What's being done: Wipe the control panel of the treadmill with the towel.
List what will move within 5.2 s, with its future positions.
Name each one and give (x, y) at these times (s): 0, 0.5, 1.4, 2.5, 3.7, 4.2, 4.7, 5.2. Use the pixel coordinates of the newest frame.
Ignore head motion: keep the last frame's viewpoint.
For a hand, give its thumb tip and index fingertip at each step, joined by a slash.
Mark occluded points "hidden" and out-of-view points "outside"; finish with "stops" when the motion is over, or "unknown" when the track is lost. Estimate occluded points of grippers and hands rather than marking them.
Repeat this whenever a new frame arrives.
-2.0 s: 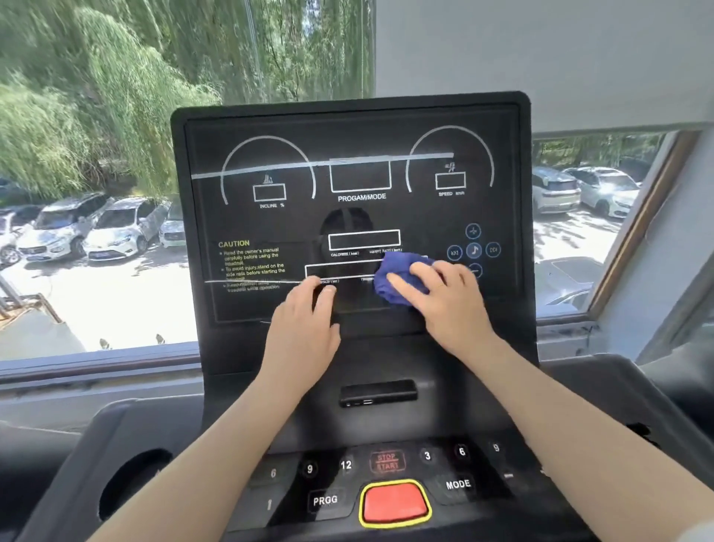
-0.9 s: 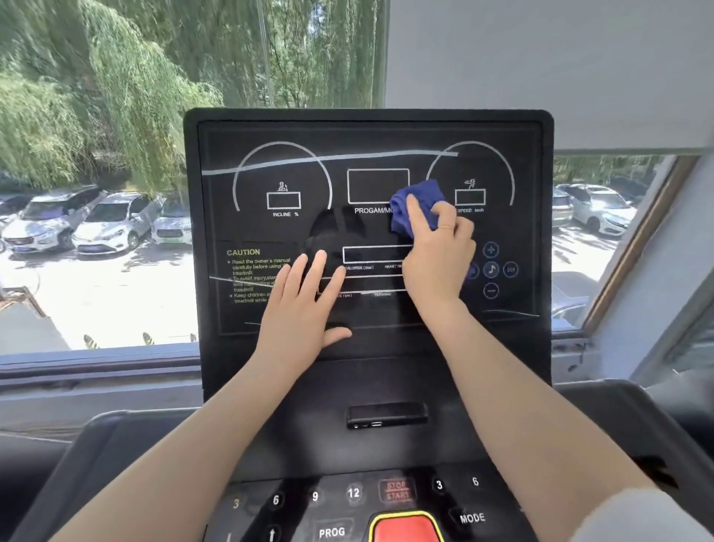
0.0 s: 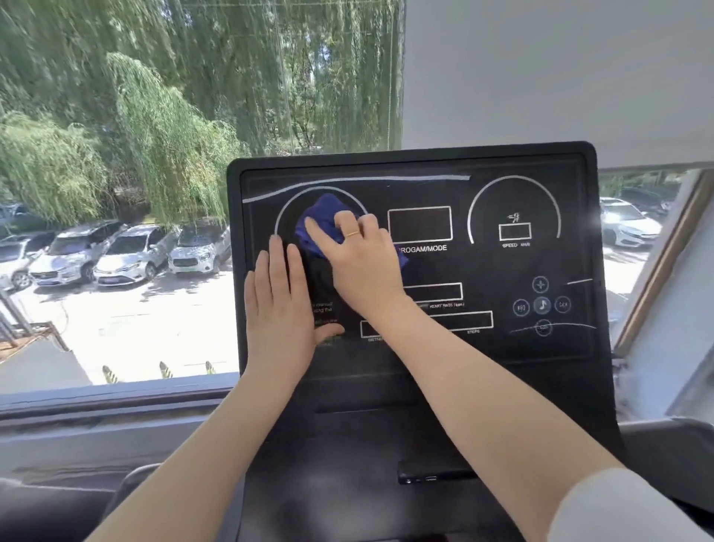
blue towel: (329, 226) (494, 183) (526, 167) (570, 157) (446, 290) (434, 304) (494, 351) (536, 379)
left hand: (337, 339)/(288, 253) (376, 331)/(331, 254) (437, 329)/(393, 261) (497, 334)/(448, 266) (446, 380)/(391, 303) (444, 369)/(383, 306) (444, 373)/(389, 310) (471, 431)/(423, 361)
right hand: (346, 254)/(320, 224) (492, 218)/(494, 162) (530, 212)/(515, 173) (604, 187)/(566, 156) (467, 315)/(432, 291) (459, 328)/(421, 308) (529, 367)/(489, 354) (583, 400)/(522, 390)

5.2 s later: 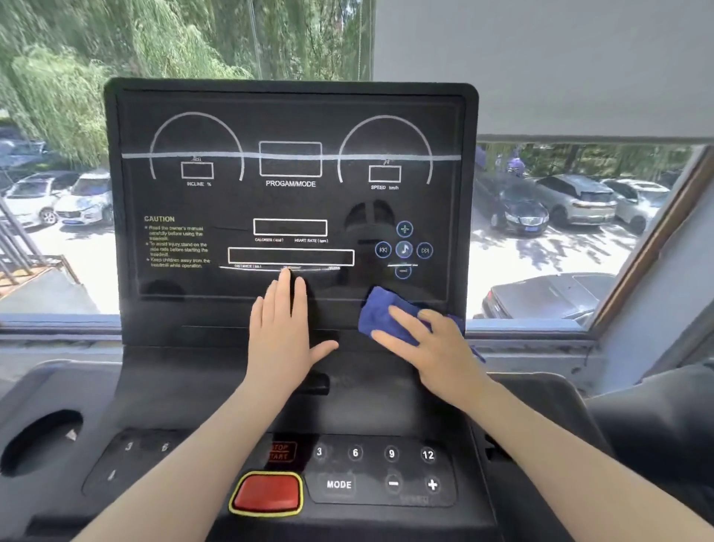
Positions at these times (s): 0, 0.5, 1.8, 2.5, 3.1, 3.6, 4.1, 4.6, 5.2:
blue towel: (393, 318) (371, 319) (362, 384) (294, 426) (113, 442) (107, 462) (114, 468) (151, 460) (272, 448)
left hand: (330, 359)/(293, 293) (323, 366)/(292, 291) (278, 403)/(264, 334) (209, 422)/(193, 356) (101, 519)/(98, 437) (101, 513)/(86, 431) (103, 512)/(92, 422) (103, 515)/(88, 429) (205, 523)/(192, 418)
right hand: (430, 340)/(379, 327) (397, 338)/(355, 314) (374, 406)/(354, 388) (293, 443)/(283, 408) (109, 459)/(95, 426) (93, 489)/(96, 449) (101, 525)/(106, 477) (137, 514)/(147, 475) (265, 474)/(268, 453)

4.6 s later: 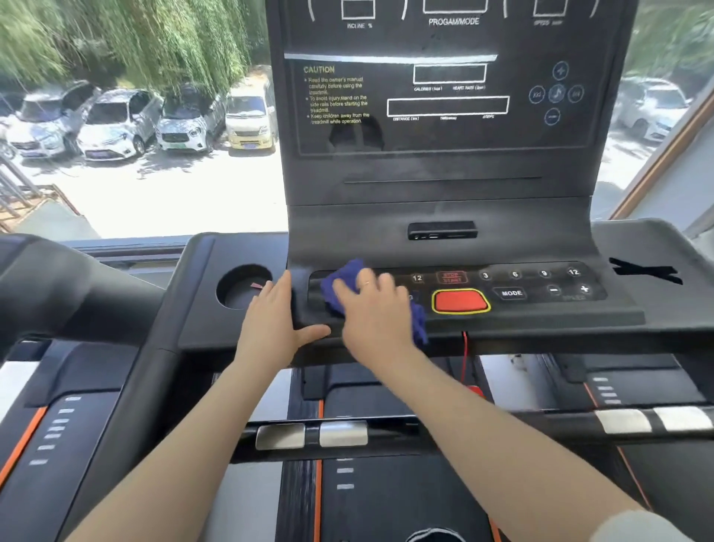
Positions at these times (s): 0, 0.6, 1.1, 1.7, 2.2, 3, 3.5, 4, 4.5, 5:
blue towel: (351, 288) (449, 274) (522, 273) (556, 284) (585, 290) (608, 277) (594, 290) (446, 271) (381, 255) (356, 214)
left hand: (330, 325)/(291, 269) (419, 321)/(384, 252) (485, 321)/(450, 252) (517, 318)/(467, 247) (541, 321)/(492, 249) (542, 321)/(492, 251) (477, 335)/(449, 253) (365, 320)/(314, 257) (354, 328)/(302, 251) (336, 235)/(311, 192)
right hand: (356, 324)/(348, 301) (453, 289)/(440, 281) (526, 294)/(509, 280) (574, 303)/(541, 285) (613, 301)/(566, 291) (612, 303)/(598, 280) (578, 336)/(591, 288) (442, 275)/(437, 255) (388, 273)/(371, 245) (365, 239)/(341, 217)

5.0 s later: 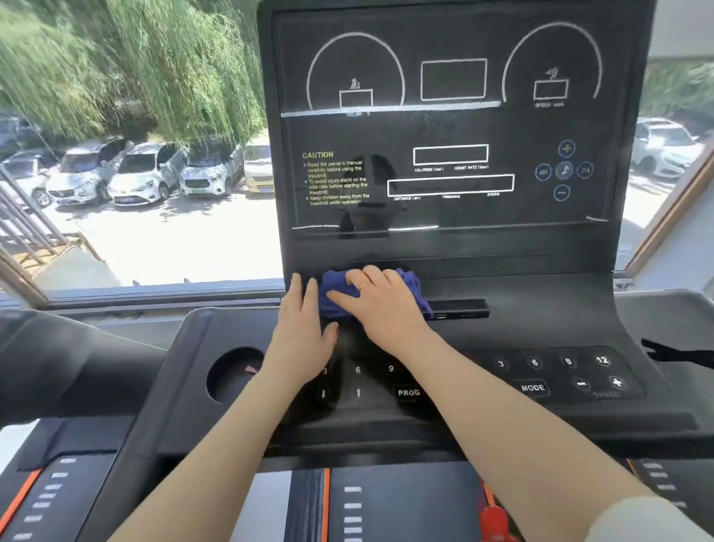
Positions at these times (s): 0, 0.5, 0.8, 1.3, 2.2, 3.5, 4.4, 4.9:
blue towel: (357, 292) (373, 302) (434, 283) (388, 258) (500, 204) (552, 324) hidden hidden
left hand: (335, 318)/(310, 272) (319, 291)/(301, 252) (336, 294)/(308, 255) (326, 304)/(314, 268) (384, 281)/(359, 249) (482, 338)/(465, 302) unknown
right hand: (367, 318)/(341, 296) (393, 314)/(367, 299) (460, 294)/(433, 278) (417, 268)/(389, 253) (521, 237)/(499, 197) (583, 331)/(539, 305) unknown

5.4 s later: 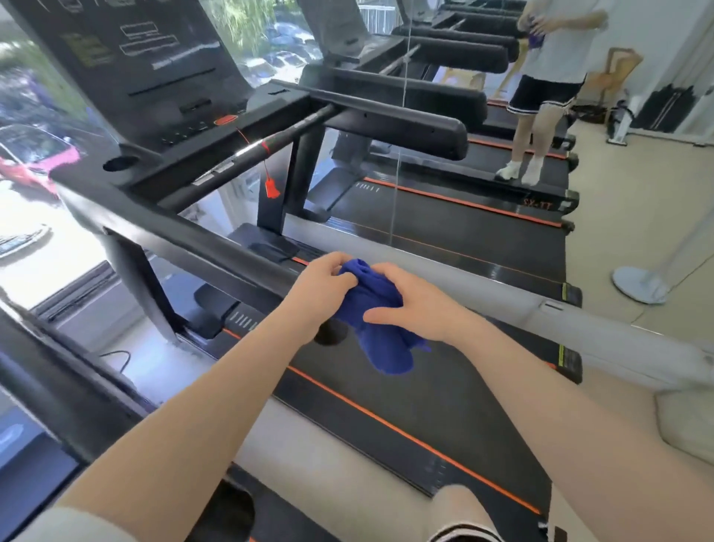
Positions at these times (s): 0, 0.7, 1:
blue towel: (376, 316) (370, 151) (314, 135)
left hand: (350, 277)/(365, 274) (351, 144)/(351, 139) (294, 130)/(293, 122)
right hand: (362, 311)/(361, 278) (367, 142)/(358, 138) (309, 129)/(302, 120)

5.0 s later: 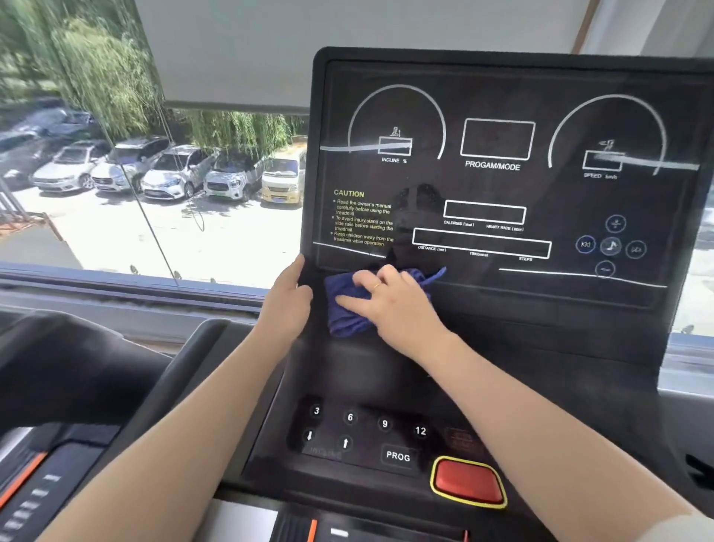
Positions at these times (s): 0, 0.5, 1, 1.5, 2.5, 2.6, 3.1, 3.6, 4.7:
blue towel: (357, 302) (358, 259) (349, 230) (332, 225) (330, 105) (339, 98) (375, 77) (351, 145) (496, 95)
left hand: (304, 292)/(300, 256) (304, 229)/(297, 189) (310, 223)/(300, 181) (309, 205)/(305, 165) (318, 151)/(317, 102) (319, 150)/(316, 98) (315, 149)/(312, 105) (304, 141)/(314, 111) (329, 160)/(306, 120)
right hand: (376, 303)/(350, 297) (387, 283)/(357, 247) (369, 262)/(346, 222) (344, 265)/(326, 221) (342, 126)/(323, 72) (359, 117)/(336, 64) (391, 103)/(370, 48) (376, 176)/(343, 139) (503, 128)/(503, 67)

